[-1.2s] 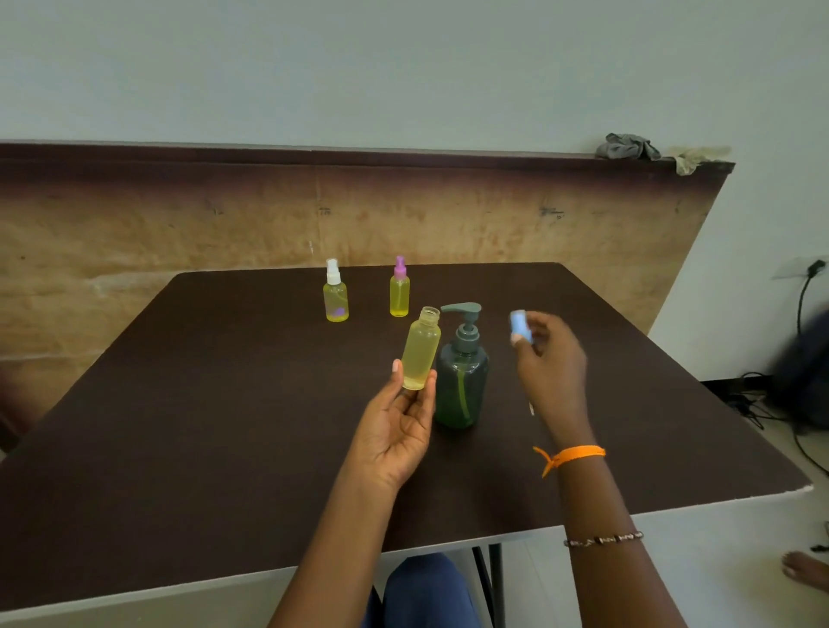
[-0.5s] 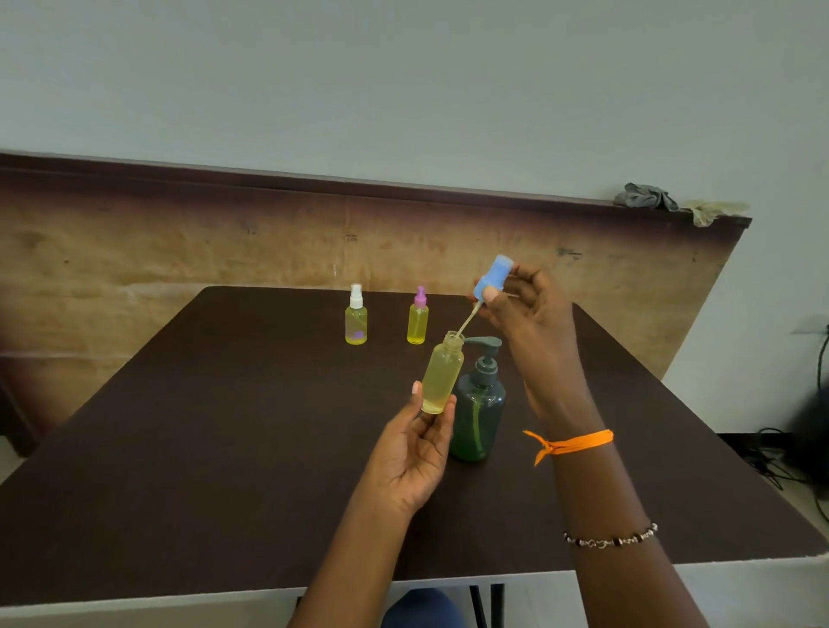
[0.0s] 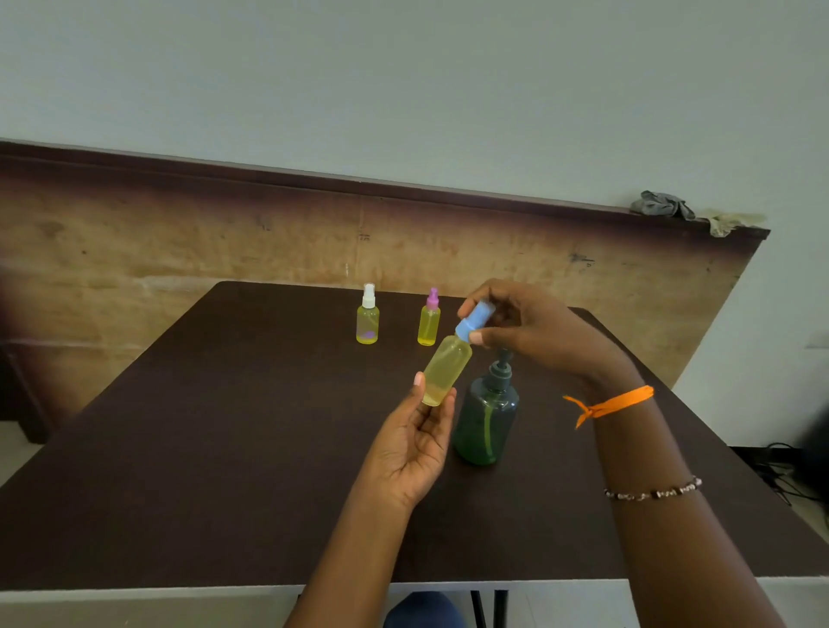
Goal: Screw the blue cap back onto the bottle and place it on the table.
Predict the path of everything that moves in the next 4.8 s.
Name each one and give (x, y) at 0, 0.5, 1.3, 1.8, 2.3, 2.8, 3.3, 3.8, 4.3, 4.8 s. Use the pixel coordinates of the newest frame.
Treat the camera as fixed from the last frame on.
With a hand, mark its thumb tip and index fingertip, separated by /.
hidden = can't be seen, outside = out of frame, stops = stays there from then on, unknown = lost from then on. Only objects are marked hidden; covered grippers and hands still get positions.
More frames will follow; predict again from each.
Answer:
small clear bottle of yellow liquid: (446, 370) (450, 372) (451, 368) (454, 364) (461, 368) (446, 380) (440, 368) (402, 369) (326, 336) (304, 319)
blue spray cap: (475, 320) (478, 328) (480, 321) (481, 311) (476, 311) (466, 313) (463, 310) (432, 317) (339, 297) (305, 288)
left hand: (427, 378)/(448, 379) (434, 382)/(452, 381) (434, 380)/(451, 378) (437, 377)/(455, 374) (444, 382)/(460, 376) (445, 363)/(494, 387) (452, 376)/(458, 390) (430, 383)/(410, 380) (322, 361)/(327, 329) (279, 335)/(284, 312)
right hand: (474, 338)/(463, 317) (449, 321)/(482, 329) (453, 323)/(474, 320) (457, 322)/(458, 307) (464, 329)/(455, 317) (457, 314)/(425, 308) (455, 310)/(435, 314) (404, 328)/(399, 318) (323, 339)/(329, 319) (295, 320)/(310, 307)

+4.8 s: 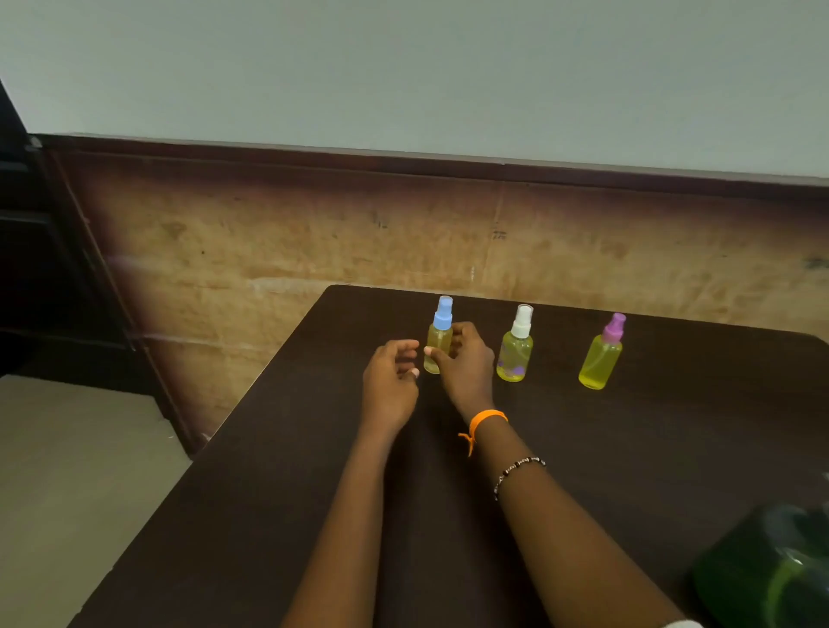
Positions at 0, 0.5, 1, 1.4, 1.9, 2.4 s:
dark green pump dispenser bottle: (772, 572) (772, 572) (772, 572) (772, 572) (777, 559) (677, 441)
left hand: (409, 371)/(415, 341) (406, 366)/(413, 336) (466, 380)/(472, 355) (654, 509)/(677, 482) (812, 598)/(789, 545) (655, 476)/(664, 429)
right hand: (426, 350)/(444, 333) (420, 351)/(441, 337) (512, 419)/(522, 386) (730, 605)/(757, 601) (759, 618)/(824, 535) (656, 477)/(709, 420)

